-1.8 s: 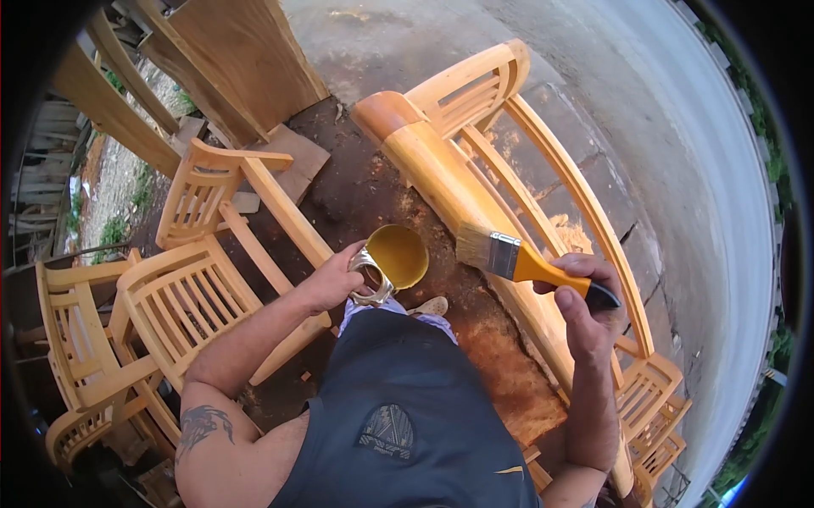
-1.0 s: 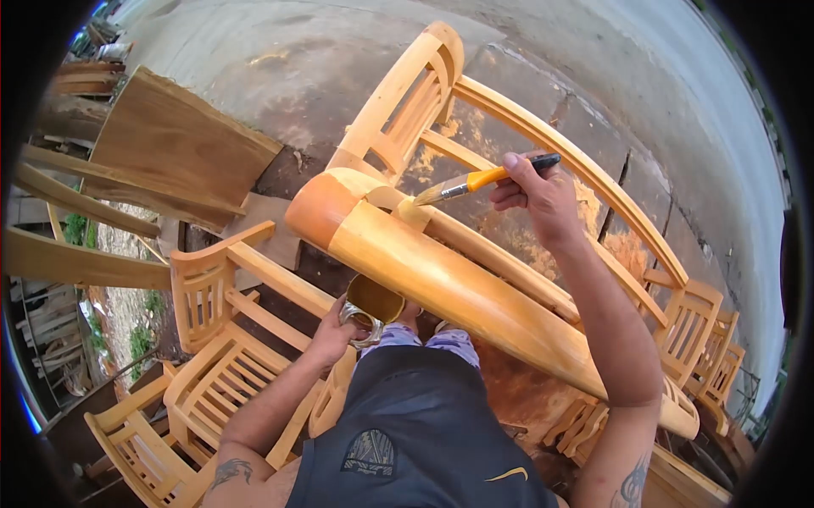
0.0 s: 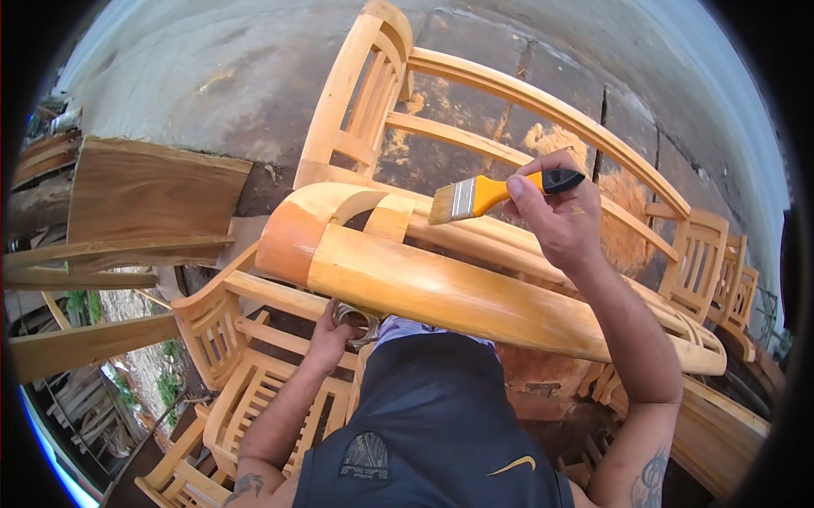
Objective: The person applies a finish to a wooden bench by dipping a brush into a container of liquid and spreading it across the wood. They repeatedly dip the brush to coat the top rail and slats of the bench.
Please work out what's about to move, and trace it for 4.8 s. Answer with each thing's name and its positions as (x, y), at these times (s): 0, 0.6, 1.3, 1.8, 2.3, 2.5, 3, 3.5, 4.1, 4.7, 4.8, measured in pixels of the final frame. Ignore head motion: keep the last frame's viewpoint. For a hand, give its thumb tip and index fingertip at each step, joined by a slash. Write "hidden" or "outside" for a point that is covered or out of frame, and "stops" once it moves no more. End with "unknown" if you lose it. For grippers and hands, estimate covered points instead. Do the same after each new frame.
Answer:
paintbrush with yellow and black handle: (493, 193) (480, 240) (488, 223) (465, 221) (491, 212) (463, 223) (490, 217) (469, 181) (477, 149) (356, 179) (364, 169)
right hand: (501, 186)/(514, 179) (478, 246)/(499, 232) (501, 219)/(513, 211) (488, 212)/(485, 201) (529, 200)/(518, 189) (486, 214)/(481, 202) (498, 207)/(508, 203) (492, 145)/(498, 154) (487, 111)/(491, 120) (360, 135)/(382, 142) (374, 121)/(392, 133)

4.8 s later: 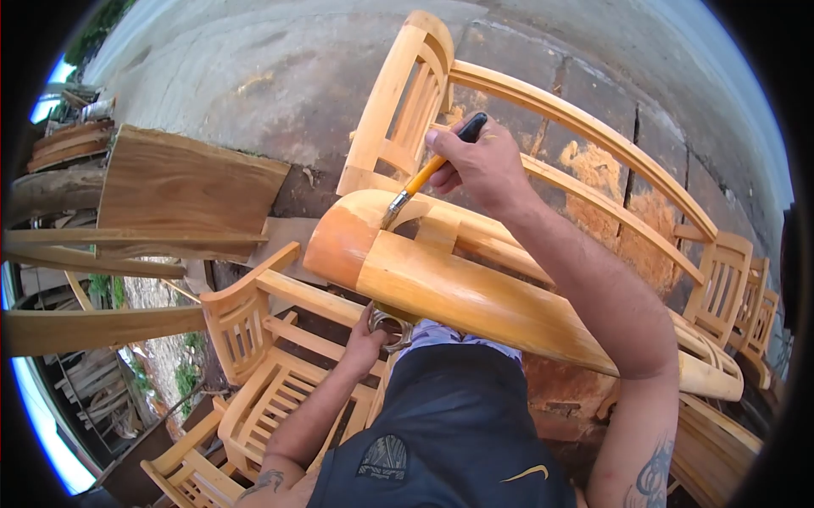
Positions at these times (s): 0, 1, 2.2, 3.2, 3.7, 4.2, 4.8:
paintbrush with yellow and black handle: (420, 179) (492, 120) (410, 406) (409, 411) (328, 325) (369, 335) (338, 330)
metal can of finish with handle: (393, 326) (395, 317) (399, 361) (387, 351) (379, 334) (372, 329) (369, 324)
left hand: (387, 337)/(383, 302) (386, 336)/(380, 300) (386, 394)/(378, 352) (373, 384)/(366, 341) (367, 367)/(358, 329) (364, 359)/(354, 327) (361, 354)/(351, 320)
right hand: (432, 133)/(447, 146) (529, 86)/(540, 87) (425, 413)/(417, 407) (459, 425)/(430, 431) (370, 342)/(355, 339) (421, 355)/(398, 357) (381, 347)/(358, 347)

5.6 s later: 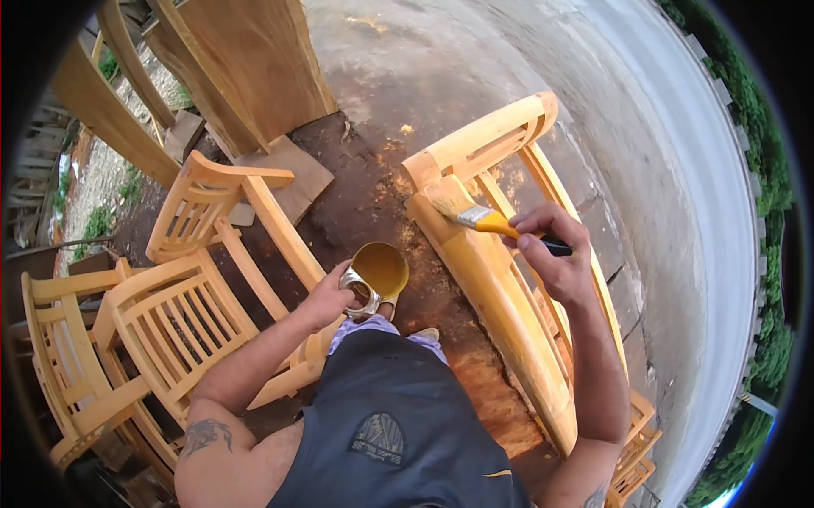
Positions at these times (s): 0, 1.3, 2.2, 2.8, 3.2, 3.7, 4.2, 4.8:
paintbrush with yellow and black handle: (496, 224) (480, 190) (525, 185) (540, 212) (539, 195) (517, 197) (546, 242) (553, 232)
left hand: (354, 295)/(359, 263) (358, 287)/(365, 253) (362, 289)/(369, 255) (357, 283)/(367, 253) (365, 289)/(371, 256) (370, 290)/(376, 259) (371, 292)/(377, 259) (367, 291)/(379, 265)
right hand: (522, 238)/(521, 230) (507, 203)/(506, 192) (554, 192)/(547, 188) (567, 208)/(562, 207) (563, 189)/(557, 188) (545, 192)/(537, 190) (570, 242)/(565, 240) (582, 229)/(575, 227)

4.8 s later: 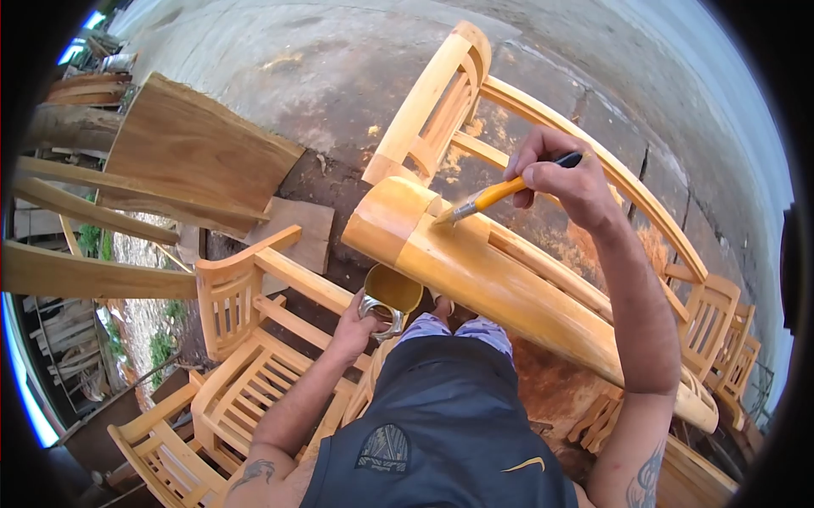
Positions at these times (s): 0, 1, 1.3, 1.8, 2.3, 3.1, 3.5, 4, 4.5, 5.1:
paintbrush with yellow and black handle: (493, 194) (411, 193) (344, 137) (582, 345) (517, 349) (569, 412) (643, 449) (565, 411) (541, 414) (552, 425)
metal can of finish with handle: (390, 296) (390, 302) (384, 311) (410, 314) (434, 344) (455, 352) (514, 368) (535, 380) (504, 376) (500, 385)
left hand: (376, 322)/(378, 291) (378, 334)/(376, 296) (375, 342)/(375, 311) (398, 346)/(394, 310) (425, 374)/(418, 341) (446, 380)/(439, 347) (496, 391)/(496, 356) (514, 397)/(525, 362) (479, 391)/(493, 355) (471, 394)/(489, 363)
right hand: (528, 171)/(520, 172) (383, 159)/(396, 163) (332, 97)/(347, 100) (615, 351)/(617, 349) (507, 320)/(519, 321) (583, 421)/(588, 430) (650, 466)/(661, 456) (561, 417)/(570, 412) (551, 414)/(558, 415) (567, 429)/(574, 428)

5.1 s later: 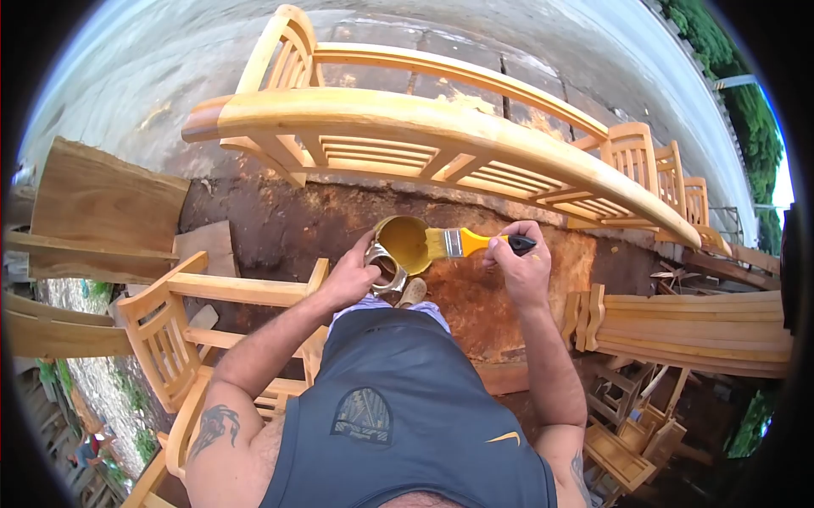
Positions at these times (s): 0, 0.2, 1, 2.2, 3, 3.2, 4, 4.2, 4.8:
paintbrush with yellow and black handle: (474, 243) (495, 251) (536, 248) (240, 165) (192, 189) (177, 177) (184, 124) (149, 147) (255, 183)
metal can of finish with handle: (401, 249) (413, 255) (426, 271) (305, 278) (298, 286) (302, 283) (295, 282) (295, 287) (314, 276)
left hand: (371, 270)/(377, 232) (390, 278)/(393, 239) (411, 301)/(403, 267) (301, 309)/(290, 277) (296, 316)/(286, 284) (299, 313)/(289, 282) (295, 316)/(283, 285) (295, 316)/(281, 285) (308, 309)/(304, 278)
right hand: (495, 237)/(504, 233) (515, 248)/(524, 245) (571, 252)/(563, 245) (270, 185)/(252, 179) (222, 210)/(203, 207) (201, 194)/(188, 186) (191, 112)/(199, 98) (155, 146)/(152, 131) (279, 215)/(266, 206)

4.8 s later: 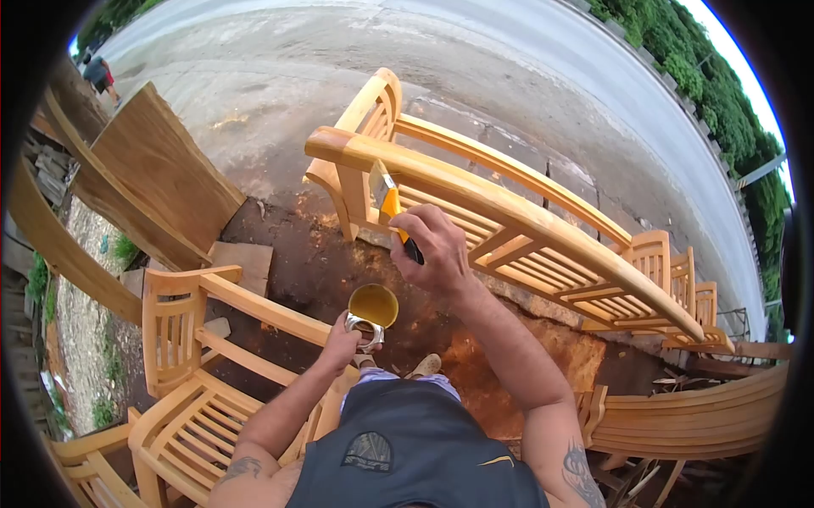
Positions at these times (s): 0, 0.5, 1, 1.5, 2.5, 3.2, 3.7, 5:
paintbrush with yellow and black handle: (392, 206) (574, 283) (491, 236) (477, 237) (537, 256) (563, 273) (640, 305) (420, 201)
metal can of finish with handle: (371, 311) (394, 311) (397, 314) (406, 312) (426, 313) (449, 316) (455, 319) (413, 322)
left hand: (359, 338)/(361, 311) (380, 333)/(384, 312) (381, 335)/(386, 315) (390, 333)/(396, 311) (407, 337)/(414, 312) (428, 338)/(438, 318) (435, 340)/(445, 324) (401, 344)/(405, 324)
right hand: (399, 237)/(399, 225) (565, 299)/(569, 295) (489, 259)/(490, 255) (463, 260)/(467, 255) (532, 279)/(535, 273) (563, 294)/(563, 289) (630, 313)/(632, 309) (425, 222)/(424, 216)

